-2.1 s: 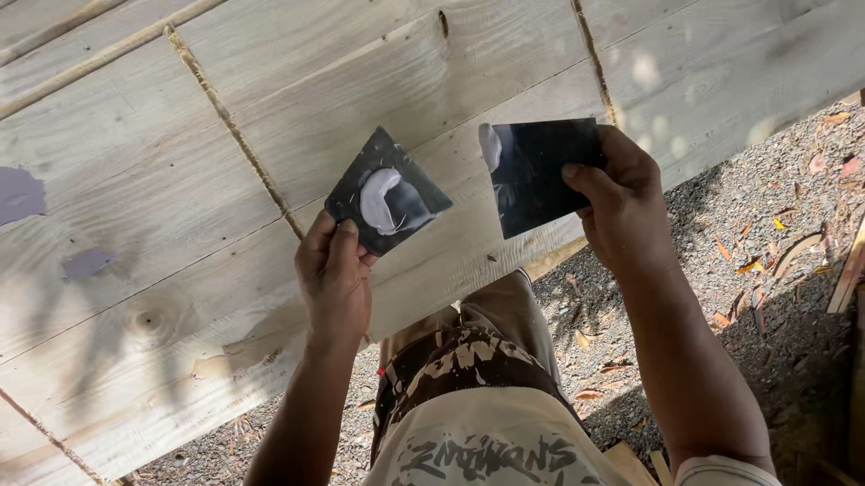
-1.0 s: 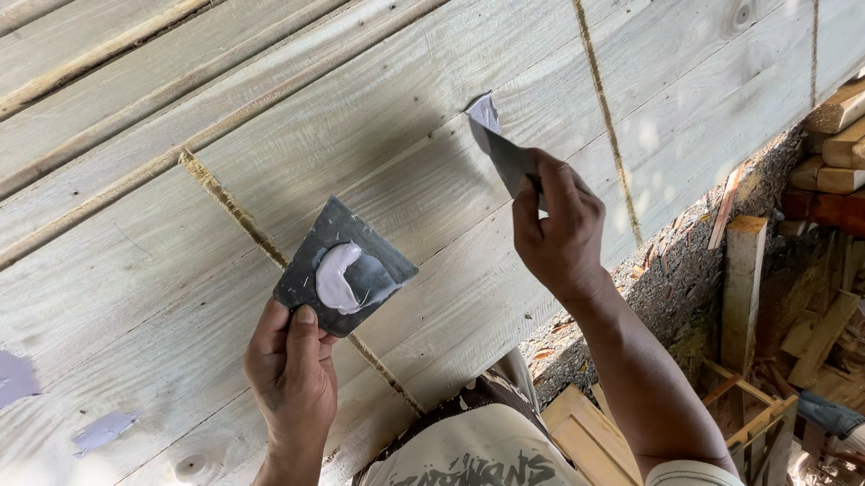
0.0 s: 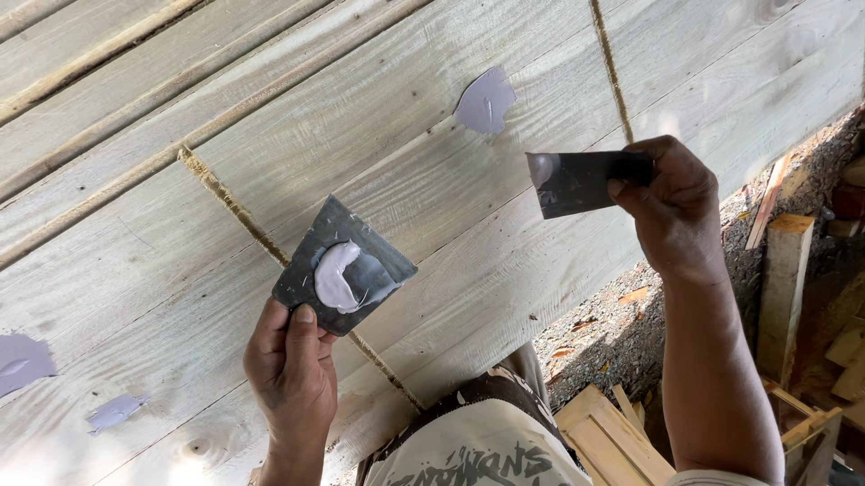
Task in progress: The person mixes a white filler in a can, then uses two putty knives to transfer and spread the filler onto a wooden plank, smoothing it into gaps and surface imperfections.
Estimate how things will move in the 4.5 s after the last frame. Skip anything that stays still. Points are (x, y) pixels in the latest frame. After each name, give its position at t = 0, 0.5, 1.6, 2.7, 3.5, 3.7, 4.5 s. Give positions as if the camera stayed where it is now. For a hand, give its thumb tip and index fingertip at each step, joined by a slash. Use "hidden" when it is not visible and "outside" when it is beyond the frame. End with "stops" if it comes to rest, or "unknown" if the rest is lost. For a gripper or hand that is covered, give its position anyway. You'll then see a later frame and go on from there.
dark metal putty knife: (343, 266) (413, 270) (698, 73) (694, 80) (694, 72) (686, 65) (703, 24)
dark metal putty knife: (584, 182) (740, 152) outside outside outside outside outside
left hand: (301, 309)/(314, 286) (372, 308)/(382, 292) (679, 108)/(681, 128) (683, 103)/(669, 94) (687, 96)/(680, 91) (674, 87)/(675, 75) (713, 58)/(720, 71)
right hand: (611, 183)/(618, 162) (764, 176)/(765, 121) outside outside outside outside outside

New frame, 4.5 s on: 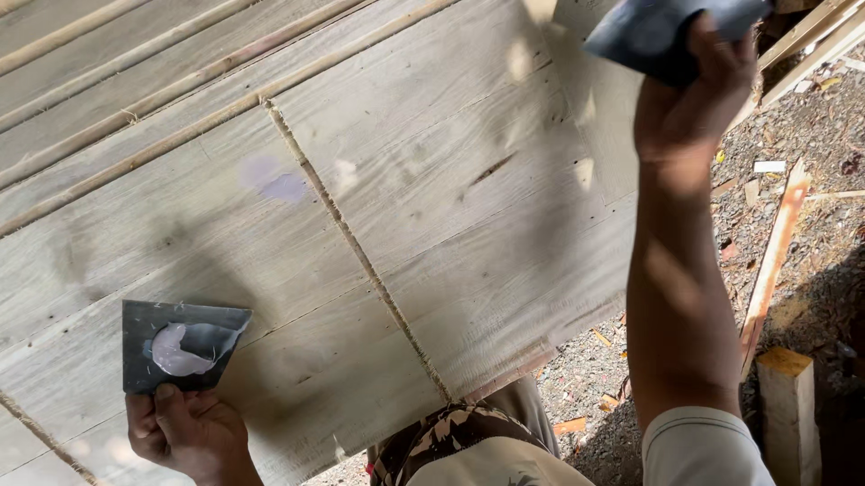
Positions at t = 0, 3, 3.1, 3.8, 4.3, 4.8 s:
dark metal putty knife: (181, 346) hidden hidden (215, 309) (483, 219) (610, 182)
dark metal putty knife: (665, 34) outside outside outside (720, 94) (707, 174)
right hand: (703, 23)/outside outside (668, 7)/(634, 9) (672, 4)/(635, 16) (762, 96)/(763, 85) (752, 206)/(733, 185)

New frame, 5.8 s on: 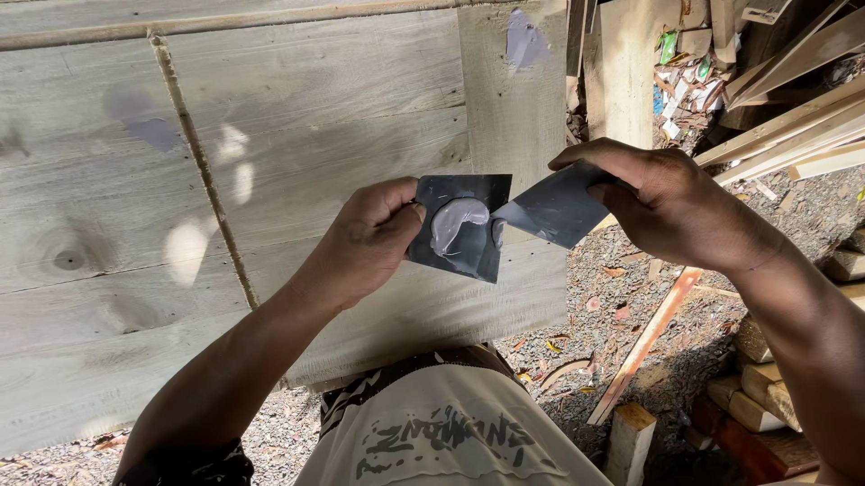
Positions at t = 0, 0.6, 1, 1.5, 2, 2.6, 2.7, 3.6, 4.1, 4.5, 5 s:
dark metal putty knife: (459, 225) (423, 171) (420, 184) (417, 184) (418, 182) (401, 170) (399, 165) (439, 153) (456, 133) (446, 135) (441, 141)
dark metal putty knife: (560, 204) (647, 72) (585, 31) (594, 52) (563, 55) (534, 60) (543, 79) (493, 154) outside outside outside
left hand: (424, 208)/(428, 234) (379, 172)/(391, 191) (377, 187)/(387, 199) (370, 189)/(390, 184) (370, 186)/(390, 176) (353, 180)/(373, 162) (352, 173)/(373, 158) (403, 156)/(414, 176) (416, 135)/(408, 160) (404, 144)/(402, 166) (397, 150)/(393, 174)
right hand: (587, 187)/(552, 169) (663, 85)/(666, 62) (594, 66)/(565, 35) (598, 81)/(569, 58) (572, 94)/(542, 73) (539, 91)/(512, 78) (551, 110)/(522, 96) (522, 180)/(494, 167) outside outside (561, 17)/outside

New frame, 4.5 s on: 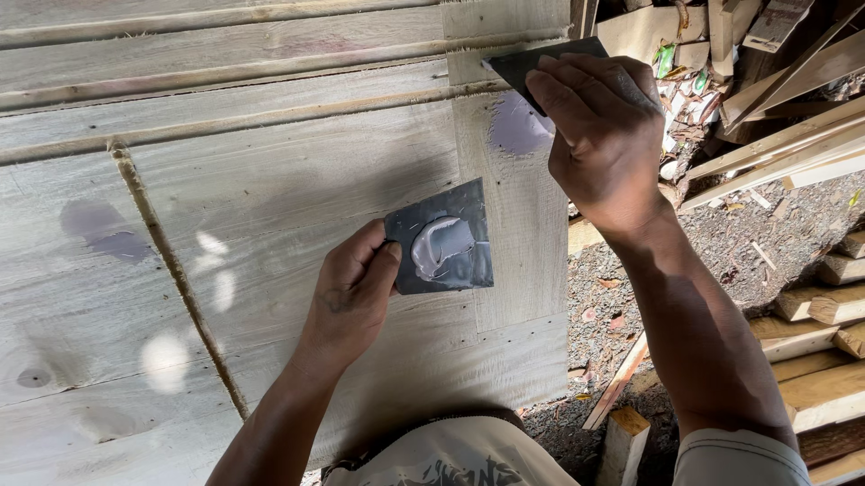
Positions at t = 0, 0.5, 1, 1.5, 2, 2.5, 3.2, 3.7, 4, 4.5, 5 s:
dark metal putty knife: (441, 239) (435, 244) (433, 245) (430, 243) (412, 241) (397, 250) (392, 253) (396, 255) (393, 254) (381, 260) (379, 264)
dark metal putty knife: (545, 70) (545, 85) (540, 102) (590, 4) (603, 61) (606, 125) (554, 135) (549, 166) (564, 191) (553, 153) (518, 202)
left hand: (396, 248)/(394, 275) (388, 254)/(385, 283) (384, 254)/(389, 280) (383, 251)/(392, 277) (365, 252)/(386, 262) (349, 259)/(371, 241) (344, 265)/(366, 249) (348, 266)/(371, 248) (346, 266)/(367, 245) (333, 276)/(354, 255) (333, 279)/(354, 272)
right hand: (572, 96)/(535, 86) (563, 119)/(529, 95) (568, 125)/(532, 108) (649, 28)/(624, 24) (666, 72)/(641, 63) (655, 139)/(634, 130) (560, 167)/(531, 151) (557, 204)/(529, 182) (595, 217)/(582, 194) (580, 187)/(568, 159) (524, 236)/(497, 216)

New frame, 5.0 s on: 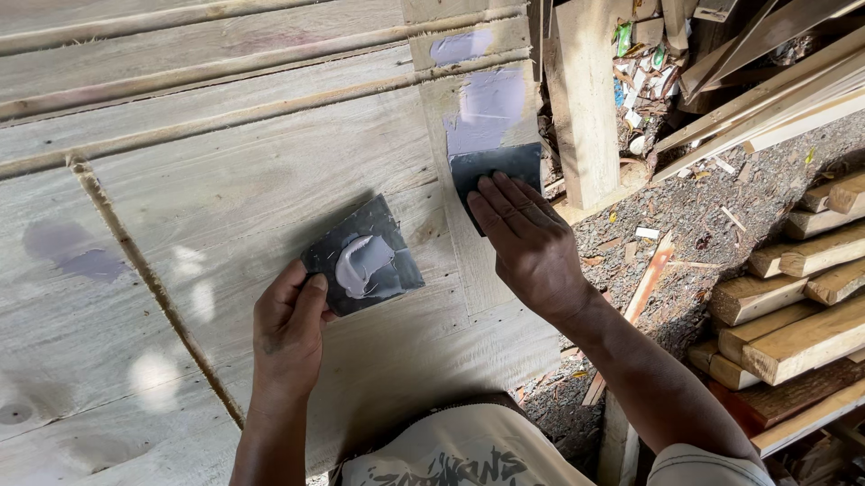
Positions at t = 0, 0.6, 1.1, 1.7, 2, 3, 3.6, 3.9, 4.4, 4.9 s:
dark metal putty knife: (364, 258) (363, 256) (369, 275) (424, 351) (508, 389) (544, 430) (314, 480) outside outside outside
dark metal putty knife: (495, 181) (484, 153) (547, 240) (642, 361) (611, 408) (628, 445) (532, 398) (421, 439) outside (465, 458)
left hand: (319, 277)/(340, 268) (320, 275)/(339, 266) (327, 291)/(348, 278) (382, 365)/(388, 379) (465, 409)/(478, 406) (497, 439)/(503, 443) outside outside outside outside
right hand: (504, 215)/(476, 197) (495, 188)/(463, 168) (585, 268)/(559, 248) (675, 390)/(671, 366) (618, 435)/(635, 423) (635, 458)/(625, 473) (565, 409)/(567, 388) (462, 441)/(446, 411) (454, 484)/(420, 455) (493, 455)/(485, 419)

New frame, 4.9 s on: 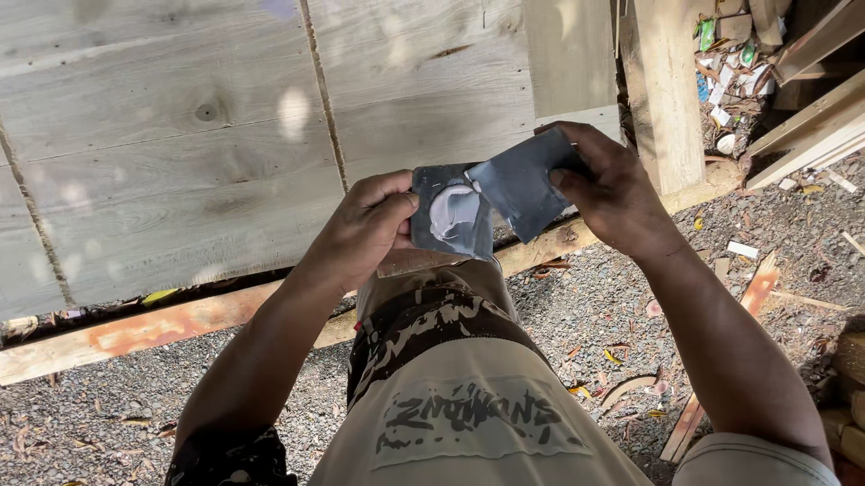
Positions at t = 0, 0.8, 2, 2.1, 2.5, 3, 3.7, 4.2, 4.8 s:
dark metal putty knife: (451, 211) (342, 177) (229, 116) (231, 117) (230, 116) (234, 119) (232, 118) (234, 120) (238, 125)
dark metal putty knife: (526, 182) (368, 138) outside outside outside outside outside outside outside
left hand: (416, 193)/(429, 206) (313, 130)/(338, 134) (188, 134)/(200, 113) (190, 135)/(201, 115) (187, 135)/(198, 114) (190, 139)/(200, 116) (188, 137)/(201, 115) (191, 138)/(204, 117) (192, 140)/(209, 122)
right hand: (552, 176)/(547, 132) (394, 126)/(363, 77) outside outside outside outside outside outside outside

